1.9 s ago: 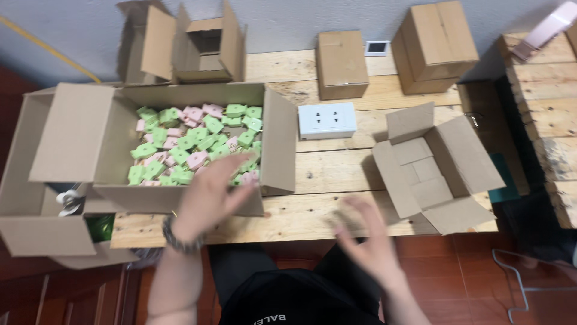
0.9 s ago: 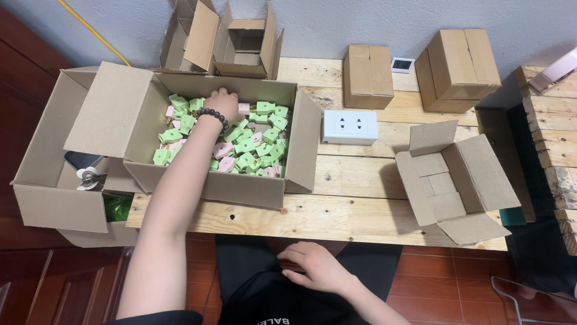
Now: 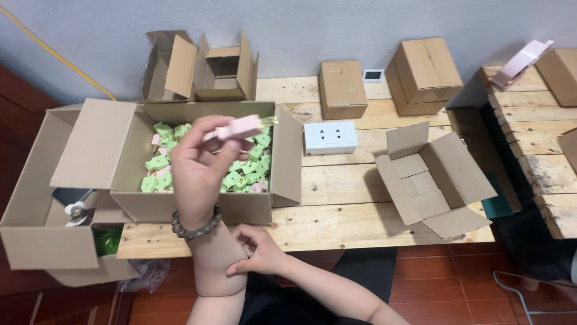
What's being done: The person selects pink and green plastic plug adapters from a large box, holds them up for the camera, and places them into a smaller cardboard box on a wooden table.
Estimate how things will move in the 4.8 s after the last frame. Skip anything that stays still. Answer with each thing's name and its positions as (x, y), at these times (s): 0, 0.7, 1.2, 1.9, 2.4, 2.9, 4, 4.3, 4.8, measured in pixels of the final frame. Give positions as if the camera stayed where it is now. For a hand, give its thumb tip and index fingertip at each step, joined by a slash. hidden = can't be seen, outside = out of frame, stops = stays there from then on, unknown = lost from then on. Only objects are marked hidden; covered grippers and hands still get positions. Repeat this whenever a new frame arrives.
pink plug adapter: (242, 127) (324, 151) (335, 144) (322, 141) (316, 142) (320, 140) (315, 141) (321, 146) (320, 143)
left hand: (239, 142)/(236, 126) (312, 164)/(311, 137) (320, 147)/(329, 122) (307, 145)/(312, 121) (304, 150)/(305, 123) (308, 145)/(307, 120) (306, 154)/(299, 116) (313, 146)/(317, 121) (308, 155)/(307, 119)
right hand: (229, 269)/(235, 243) (358, 168)/(377, 117) (335, 164)/(346, 136) (319, 161)/(337, 132) (316, 161)/(332, 129) (312, 155)/(314, 123) (326, 161)/(331, 138) (320, 173)/(328, 161) (326, 162)/(339, 139)

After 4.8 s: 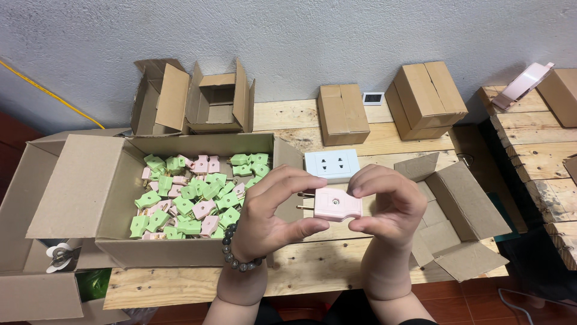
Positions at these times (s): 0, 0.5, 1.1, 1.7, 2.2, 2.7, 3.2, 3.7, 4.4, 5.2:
pink plug adapter: (336, 204) (330, 208) (337, 199) (339, 194) (337, 200) (342, 197) (336, 194) (342, 188) stops
left hand: (326, 223)/(322, 181) (337, 217)/(333, 195) (335, 217)/(314, 185) (325, 201)/(326, 177) (333, 204)/(342, 174) (326, 210)/(329, 175) (318, 194)/(325, 186) (327, 197)/(329, 187) (328, 197)/(331, 185) (331, 202)/(331, 182)
right hand: (342, 223)/(355, 195) (331, 197)/(324, 176) (359, 204)/(348, 186) (353, 215)/(360, 192) (337, 227)/(351, 207) (355, 210)/(364, 185) (352, 216)/(356, 192) (360, 180)/(346, 171) (352, 199)/(342, 174) (340, 196)/(350, 181)

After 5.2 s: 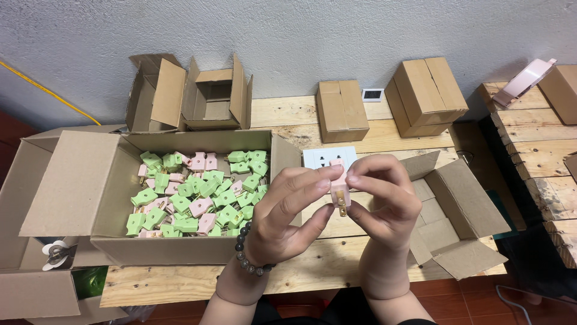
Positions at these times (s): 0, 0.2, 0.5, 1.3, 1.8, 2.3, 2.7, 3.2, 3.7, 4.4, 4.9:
pink plug adapter: (339, 187) (349, 179) (349, 183) (351, 187) (350, 198) (343, 200) (340, 195) (340, 197) (329, 212) (337, 206) (337, 211)
left hand: (331, 202)/(331, 182) (332, 203)/(332, 180) (332, 201)/(336, 185) (333, 203)/(344, 196) (328, 201)/(330, 178) (326, 213)/(319, 185) (323, 191)/(327, 171) (318, 197)/(322, 177) (333, 228)/(329, 188) (336, 208)/(328, 184) (339, 229)/(327, 186)
right hand: (340, 195)/(350, 181) (341, 195)/(358, 180) (340, 201)/(359, 177) (341, 205)/(357, 180) (357, 213)/(370, 182) (353, 216)/(348, 189) (343, 218)/(353, 182) (341, 214)/(355, 181) (328, 209)/(334, 178) (342, 220)/(346, 187) (346, 225)/(354, 206)

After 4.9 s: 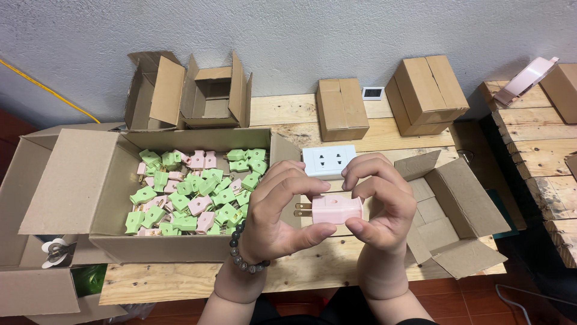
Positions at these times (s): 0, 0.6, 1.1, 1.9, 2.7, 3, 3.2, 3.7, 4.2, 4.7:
pink plug adapter: (335, 209) (337, 205) (338, 204) (327, 202) (324, 175) (320, 155) (321, 158) hidden hidden hidden
left hand: (337, 227)/(326, 184) (332, 221)/(324, 184) (330, 202)/(333, 181) (324, 205)/(320, 185) (341, 195)/(322, 159) (320, 161)/(314, 151) (322, 165)/(315, 153) (328, 146)/(325, 146) (319, 154)/(317, 158) (316, 164)/(317, 159)
right hand: (344, 223)/(353, 204) (345, 219)/(349, 190) (336, 233)/(348, 198) (344, 202)/(339, 185) (337, 145)/(333, 141) (339, 157)/(337, 156) (339, 159)/(341, 148) (333, 157)/(332, 148) (331, 161)/(337, 153) (328, 163)/(335, 154)

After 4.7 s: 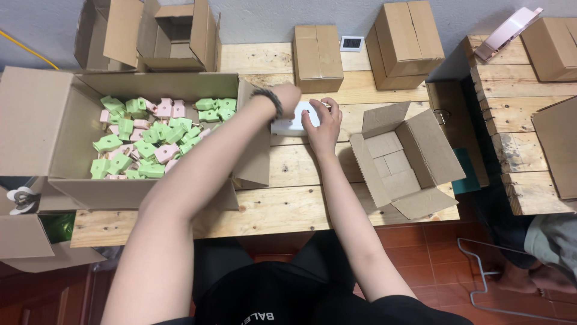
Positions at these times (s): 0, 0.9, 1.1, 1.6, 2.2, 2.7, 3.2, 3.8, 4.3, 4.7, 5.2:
pink plug adapter: hidden hidden hidden (312, 93) (391, 174) (379, 183) stops
pink plug adapter: (164, 108) (164, 108) (164, 108) (164, 108) (164, 108) (164, 108) (164, 108) (173, 93) (184, 75) (266, 97) (266, 92)
left hand: (291, 115)/(293, 110) (317, 106)/(318, 109) (319, 108)/(318, 109) (320, 110)/(310, 96) (379, 172)/(392, 167) (389, 176)/(379, 174) (287, 113)/(290, 102) (181, 104)/(176, 101) (190, 93)/(188, 82) (275, 122)/(266, 70) (276, 116)/(270, 81)
right hand: (303, 113)/(310, 104) (320, 112)/(314, 106) (321, 112)/(315, 105) (319, 110)/(315, 101) (315, 104)/(309, 95) (316, 104)/(311, 94) (316, 108)/(310, 98) (316, 107)/(310, 97) (316, 107)/(310, 97) (317, 108)/(311, 98) (302, 116)/(311, 95)

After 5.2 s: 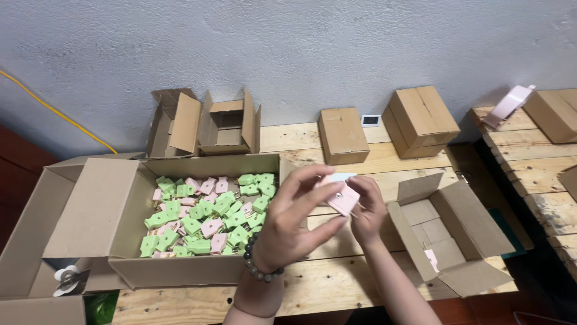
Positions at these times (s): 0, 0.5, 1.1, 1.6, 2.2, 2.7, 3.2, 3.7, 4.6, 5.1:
pink plug adapter: (342, 198) (345, 184) (350, 198) (354, 196) (349, 197) (342, 193) (340, 182) (338, 185) (354, 189) (347, 198)
left hand: (342, 212)/(339, 183) (324, 197)/(328, 182) (330, 195)/(336, 184) (342, 212)/(339, 188) (336, 196)/(342, 180) (341, 205)/(339, 178) (338, 190)/(337, 166) (343, 196)/(343, 165) (341, 199)/(344, 171) (335, 193)/(344, 179)
right hand: (346, 198)/(351, 177) (349, 200)/(360, 163) (350, 212)/(358, 191) (363, 213)/(356, 179) (350, 217)/(357, 186) (346, 204)/(351, 174) (339, 196)/(342, 163) (351, 195)/(354, 176) (359, 201)/(374, 185) (341, 219)/(360, 205)

